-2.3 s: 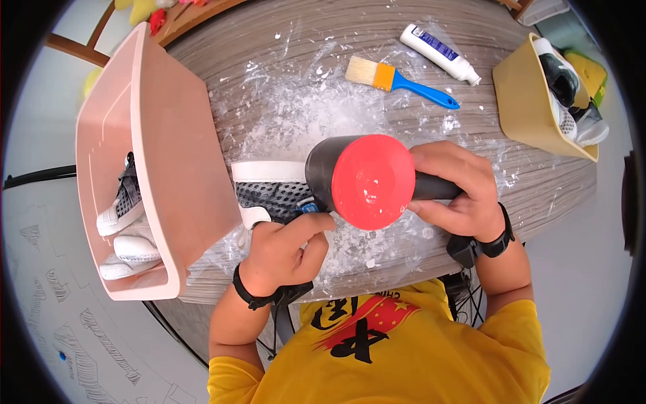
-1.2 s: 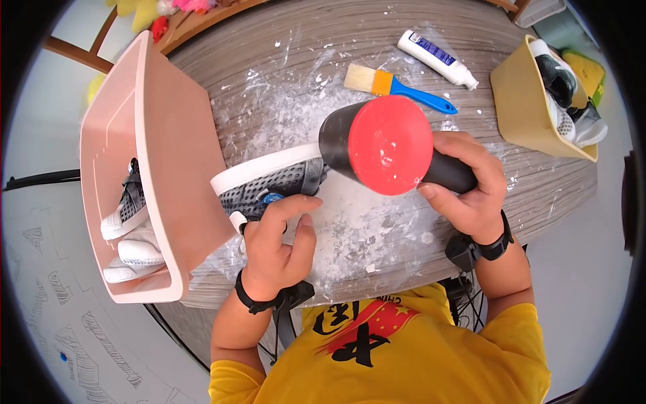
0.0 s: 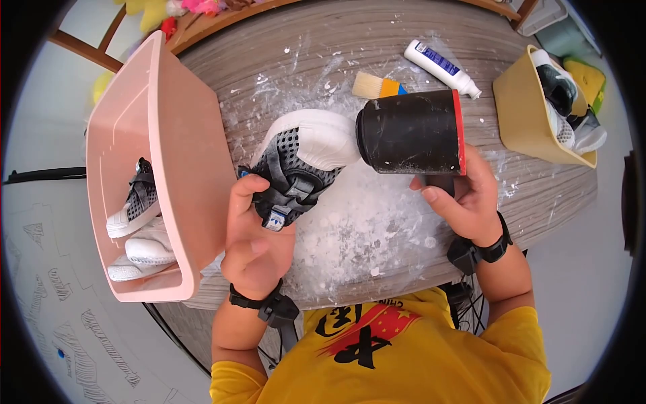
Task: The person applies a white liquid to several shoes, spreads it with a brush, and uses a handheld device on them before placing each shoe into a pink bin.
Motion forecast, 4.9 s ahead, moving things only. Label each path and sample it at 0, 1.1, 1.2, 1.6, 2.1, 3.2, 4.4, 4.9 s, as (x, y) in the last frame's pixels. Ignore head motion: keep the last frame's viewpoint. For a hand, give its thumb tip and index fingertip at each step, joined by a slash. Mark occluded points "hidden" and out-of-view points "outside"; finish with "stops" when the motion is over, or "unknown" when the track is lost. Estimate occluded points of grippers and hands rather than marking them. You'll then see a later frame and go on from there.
black and red handheld blower: (414, 136) (406, 204) (431, 213) (390, 218) (381, 234) (390, 199) (395, 211) (446, 210)
gray mesh shoe with white toe cap: (301, 164) (305, 200) (309, 192) (301, 182) (276, 235) (315, 285) (312, 213) (323, 214)
left hand: (256, 251)/(261, 175) (272, 234)/(263, 193) (279, 230)/(266, 183) (280, 227)/(278, 161) (248, 226)/(270, 187) (278, 305)/(270, 311) (322, 238)/(328, 242) (317, 242)/(329, 255)
right hand: (423, 196)/(430, 143) (411, 205)/(407, 175) (417, 203)/(414, 174) (415, 209)/(402, 182) (417, 209)/(392, 206) (420, 232)/(401, 181) (436, 236)/(426, 199) (474, 156)/(468, 151)

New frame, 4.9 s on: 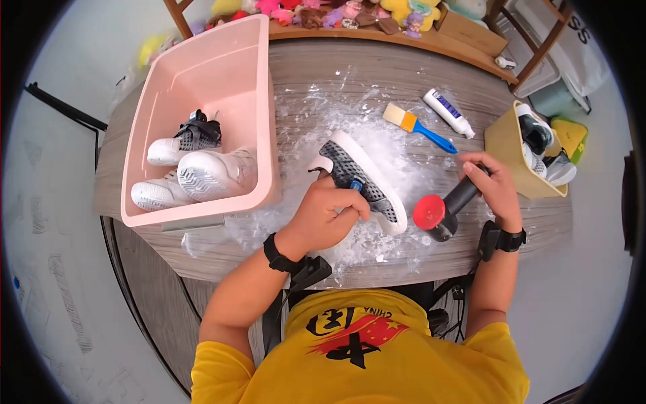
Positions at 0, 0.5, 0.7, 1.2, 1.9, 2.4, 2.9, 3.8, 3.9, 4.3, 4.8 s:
black and red handheld blower: (442, 210) (435, 198) (430, 205) stops
gray mesh shoe with white toe cap: (361, 184) (374, 209) (375, 216) (377, 233) (414, 221) (367, 172) (328, 161) (209, 118) (211, 124) (219, 129) (216, 136)
left hand: (351, 207)/(360, 218) (351, 227)/(336, 240) (353, 233)/(332, 245) (338, 258)/(325, 269) (352, 201)/(358, 159) (370, 210)/(357, 161) (365, 196)/(324, 138) (370, 214)/(369, 191) (371, 215)/(372, 189) (372, 217)/(376, 191) (371, 219)/(377, 192)
right hand: (466, 167)/(462, 165) (457, 161)/(460, 164) (443, 162)/(449, 165) (400, 149)/(387, 168) (466, 205)/(439, 138) (418, 182)/(405, 130) (370, 203)/(330, 160) (209, 109)/(192, 96) (217, 121)/(202, 107) (221, 134)/(220, 117) (227, 135)/(210, 121)

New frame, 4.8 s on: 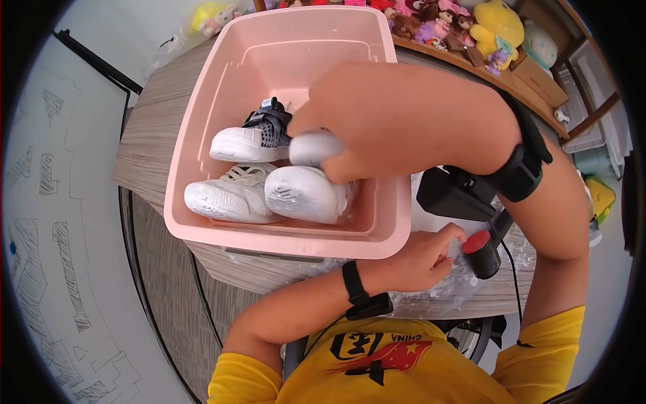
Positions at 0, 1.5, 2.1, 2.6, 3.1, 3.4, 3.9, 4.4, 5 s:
gray mesh shoe with white toe cap: (252, 135) (240, 151) (250, 140) stops
black and gray lace-up sneaker: (582, 199) (582, 199) (582, 199) (582, 199) (582, 199) (581, 195) (576, 187) (600, 187) (464, 214)
left hand: (446, 263)/(459, 240) (448, 264)/(462, 243) (450, 267)/(464, 244) (456, 274)/(468, 256) (455, 269)/(464, 252) (457, 276)/(471, 256) (449, 274)/(464, 254) (448, 273)/(462, 251) (443, 252)/(453, 232)
right hand: (348, 159)/(318, 128) (250, 158)/(266, 135) (275, 112)/(272, 100) (548, 197)/(540, 176) (595, 221)/(602, 213) (579, 211)/(591, 193) (576, 201)/(585, 183) (604, 203)/(607, 178) (499, 209)/(492, 182)

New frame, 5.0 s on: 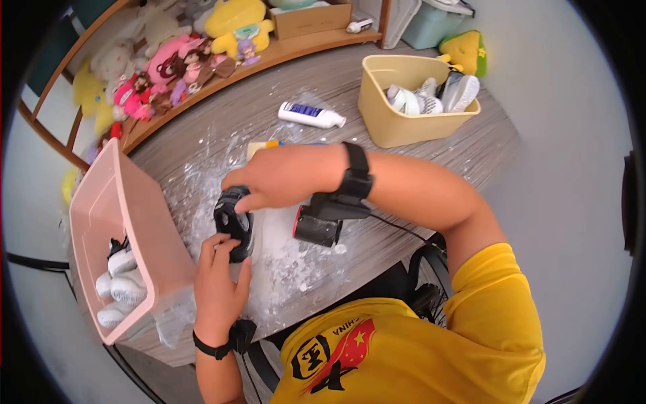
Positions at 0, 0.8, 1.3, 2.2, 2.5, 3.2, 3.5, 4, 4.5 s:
black and red handheld blower: (318, 227) (318, 227) (318, 227) (318, 227) (318, 227) (341, 191) (336, 135) (349, 140) (349, 140)
black and gray lace-up sneaker: (234, 222) (233, 222) (245, 210) (284, 216) (267, 210) (228, 194) (225, 193) (219, 185) (248, 194)
black and gray lace-up sneaker: (459, 91) (452, 92) (455, 97) (222, 187) (219, 225) (183, 215) stops
blue-handled paintbrush: (273, 146) (273, 146) (273, 146) (273, 146) (273, 146) (273, 146) (273, 146) (278, 151) (285, 152)
left hand: (245, 261)/(236, 243) (259, 270)/(251, 252) (241, 267)/(251, 244) (296, 254)/(295, 247) (294, 252)/(292, 236) (236, 237)/(227, 219) (251, 233)/(234, 216) (241, 225)/(232, 217) (256, 217)/(232, 204)
right hand: (244, 198)/(235, 180) (448, 87)/(447, 72) (445, 80)/(448, 76) (200, 196)/(216, 167) (220, 242)/(225, 215) (330, 217)/(316, 201) (313, 173)/(303, 155) (303, 176)/(293, 153) (302, 168)/(300, 156)

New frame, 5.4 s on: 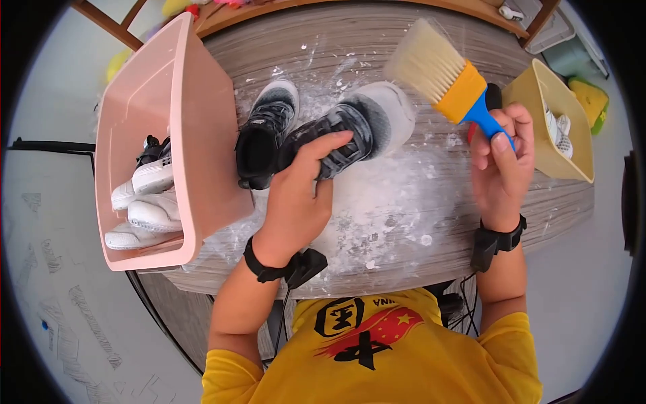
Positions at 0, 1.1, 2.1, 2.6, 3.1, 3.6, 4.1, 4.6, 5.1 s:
black and gray lace-up sneaker: (348, 133) (351, 122) (314, 110) (318, 114) (308, 114) (294, 129) (353, 235) (367, 214) (371, 214)
blue-handled paintbrush: (472, 104) (462, 147) (390, 173) (422, 170) (388, 192) (404, 194) (414, 151) (449, 178) (411, 154)
left hand: (328, 174)/(345, 135) (315, 157)/(315, 106) (293, 143)/(282, 98) (288, 143)/(280, 100) (272, 147)/(271, 106) (267, 160)/(284, 120) (319, 214)/(312, 221) (356, 230)/(366, 233) (357, 230)/(368, 233)
right hand: (496, 137)/(505, 106) (503, 181)/(517, 165) (401, 212)/(400, 196) (457, 205)/(445, 184) (412, 254)/(414, 231) (420, 198)/(423, 202) (449, 137)/(446, 127) (487, 134)/(473, 126) (444, 167)/(443, 148)

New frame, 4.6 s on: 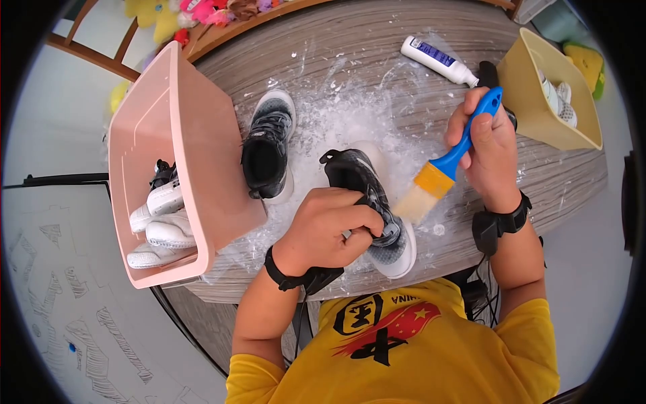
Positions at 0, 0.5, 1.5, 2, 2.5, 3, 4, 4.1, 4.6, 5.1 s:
black and gray lace-up sneaker: (371, 210) (375, 210) (376, 209) (376, 206) (368, 212) (372, 210) (379, 208) (379, 208) (378, 206) (372, 189)
blue-handled paintbrush: (445, 165) (401, 146) (403, 146) (445, 174) (405, 137) (419, 155) (459, 166) (451, 161) (412, 164) (473, 180)
left hand: (363, 227)/(372, 229) (363, 227)/(374, 229) (364, 227)/(373, 229) (365, 226)/(374, 228) (349, 228)/(358, 234) (356, 228)/(365, 231) (355, 230)/(370, 230) (356, 229)/(372, 229) (360, 229)/(373, 229) (356, 227)/(375, 216)
right hand: (479, 113)/(466, 107) (438, 154)/(436, 135) (446, 150)/(433, 137) (482, 131)/(463, 139) (440, 143)/(441, 124) (462, 141)/(454, 134) (504, 131)/(479, 128) (500, 136)/(477, 127) (469, 160)/(447, 144) (522, 122)/(487, 123)

